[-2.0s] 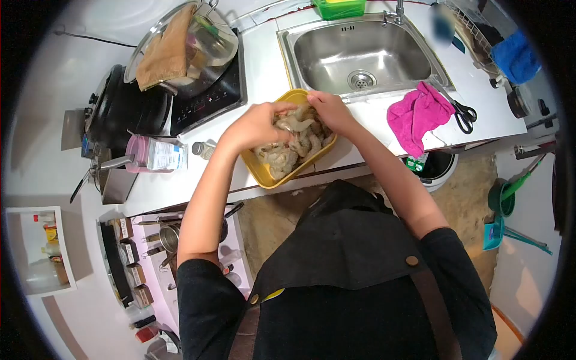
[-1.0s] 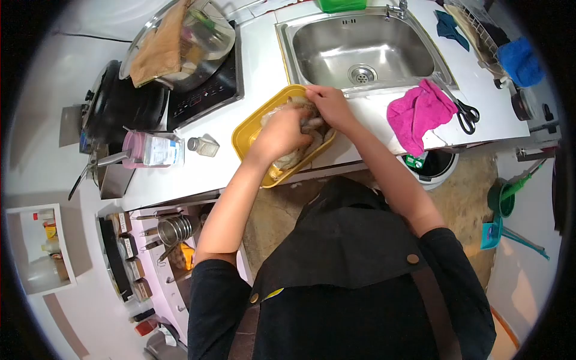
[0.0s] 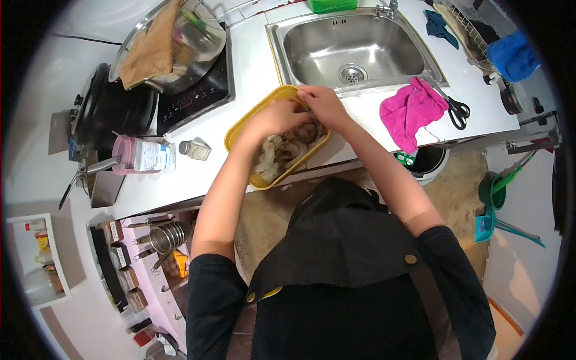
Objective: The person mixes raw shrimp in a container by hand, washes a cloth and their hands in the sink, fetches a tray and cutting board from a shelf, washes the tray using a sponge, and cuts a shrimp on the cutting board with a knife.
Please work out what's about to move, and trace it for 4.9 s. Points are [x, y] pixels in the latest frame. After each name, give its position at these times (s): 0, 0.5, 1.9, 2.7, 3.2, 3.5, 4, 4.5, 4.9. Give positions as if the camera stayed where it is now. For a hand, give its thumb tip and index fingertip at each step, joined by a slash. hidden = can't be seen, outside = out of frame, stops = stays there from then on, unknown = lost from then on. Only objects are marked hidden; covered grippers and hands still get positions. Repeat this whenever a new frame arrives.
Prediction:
left hand: [303, 119]/[303, 114] [266, 174]/[280, 146] [263, 171]/[264, 150] [272, 132]/[277, 115] [276, 170]/[271, 139] [295, 137]/[297, 119] [289, 144]/[294, 118] [300, 118]/[298, 106] [264, 167]/[272, 143]

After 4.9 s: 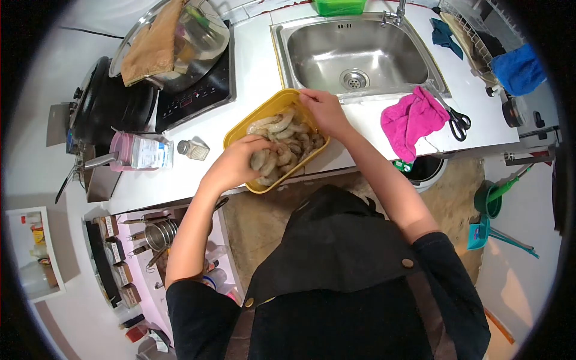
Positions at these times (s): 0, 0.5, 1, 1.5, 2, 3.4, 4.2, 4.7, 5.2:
left hand: [262, 171]/[272, 148] [261, 158]/[272, 135] [308, 137]/[312, 129] [277, 161]/[294, 138] [279, 139]/[293, 120] [274, 159]/[279, 130] [273, 167]/[286, 149] [275, 167]/[287, 137] [285, 113]/[288, 105]

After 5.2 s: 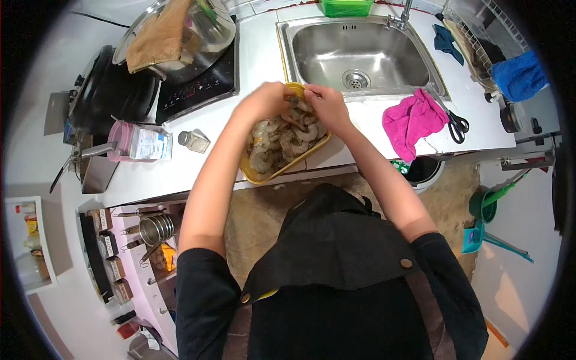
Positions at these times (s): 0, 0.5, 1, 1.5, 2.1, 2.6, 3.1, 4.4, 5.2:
left hand: [290, 108]/[293, 100] [265, 159]/[275, 141] [276, 145]/[287, 128] [289, 107]/[301, 102] [258, 171]/[262, 137] [276, 132]/[282, 102] [270, 167]/[260, 129] [265, 170]/[259, 156] [287, 143]/[299, 117]
right hand: [306, 91]/[304, 88] [308, 90]/[305, 87] [308, 90]/[305, 88] [308, 91]/[306, 87] [308, 91]/[308, 87] [306, 90]/[305, 86] [309, 90]/[306, 85] [306, 90]/[304, 88] [401, 243]/[397, 247]

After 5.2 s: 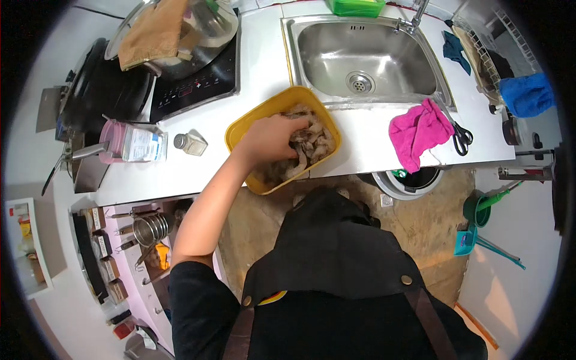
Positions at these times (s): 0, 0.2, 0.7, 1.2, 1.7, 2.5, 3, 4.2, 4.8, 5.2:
left hand: [291, 152]/[305, 124] [276, 146]/[287, 123] [265, 152]/[271, 126] [267, 174]/[272, 131] [267, 173]/[274, 141] [304, 158]/[312, 112] [301, 151]/[310, 126] [311, 107]/[310, 104] [280, 182]/[291, 171] [283, 158]/[288, 134]
right hand: [397, 248]/[393, 250] [392, 266]/[385, 270] [387, 259]/[381, 263] [387, 258]/[380, 262] [386, 257]/[380, 261] [386, 258]/[379, 262] [387, 258]/[380, 262] [320, 99]/[317, 100] [320, 98]/[315, 98] [331, 118]/[334, 105]

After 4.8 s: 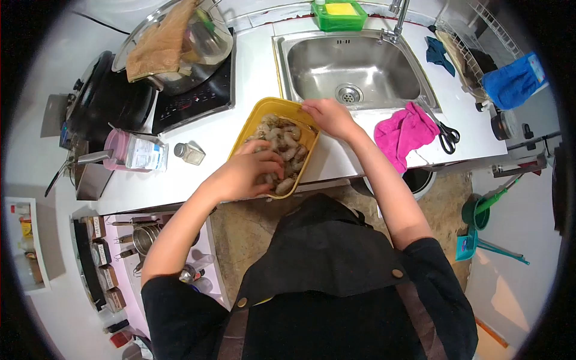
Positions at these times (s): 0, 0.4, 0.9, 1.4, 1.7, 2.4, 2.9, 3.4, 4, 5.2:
left hand: [270, 184]/[280, 174] [271, 161]/[275, 139] [264, 174]/[255, 132] [266, 168]/[264, 134] [254, 173]/[251, 152] [254, 156]/[261, 133] [258, 176]/[264, 135] [270, 173]/[263, 136] [257, 152]/[269, 125] [257, 138]/[255, 142]
right hand: [306, 107]/[302, 108] [313, 123]/[316, 112] [287, 164]/[279, 125] [292, 165]/[274, 133] [294, 159]/[279, 125] [295, 144]/[277, 127] [304, 167]/[282, 133] [292, 164]/[278, 132] [295, 157]/[285, 118] [288, 151]/[298, 122]

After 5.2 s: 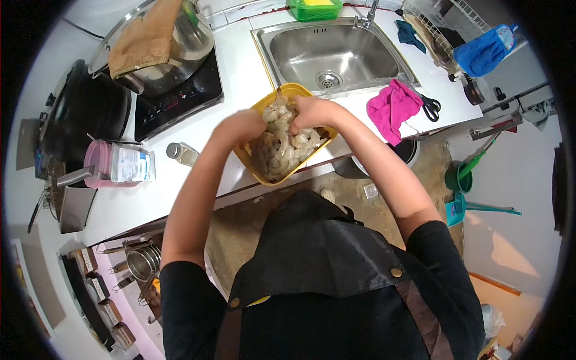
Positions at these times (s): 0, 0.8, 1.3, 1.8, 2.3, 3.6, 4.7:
left hand: [259, 126]/[255, 131] [268, 171]/[266, 148] [277, 155]/[270, 140] [291, 127]/[288, 105] [287, 97]/[279, 113] [285, 125]/[288, 117] [284, 150]/[297, 124]
right hand: [294, 134]/[296, 106] [309, 153]/[294, 125] [304, 133]/[292, 112] [315, 114]/[301, 98] [317, 95]/[308, 86] stops

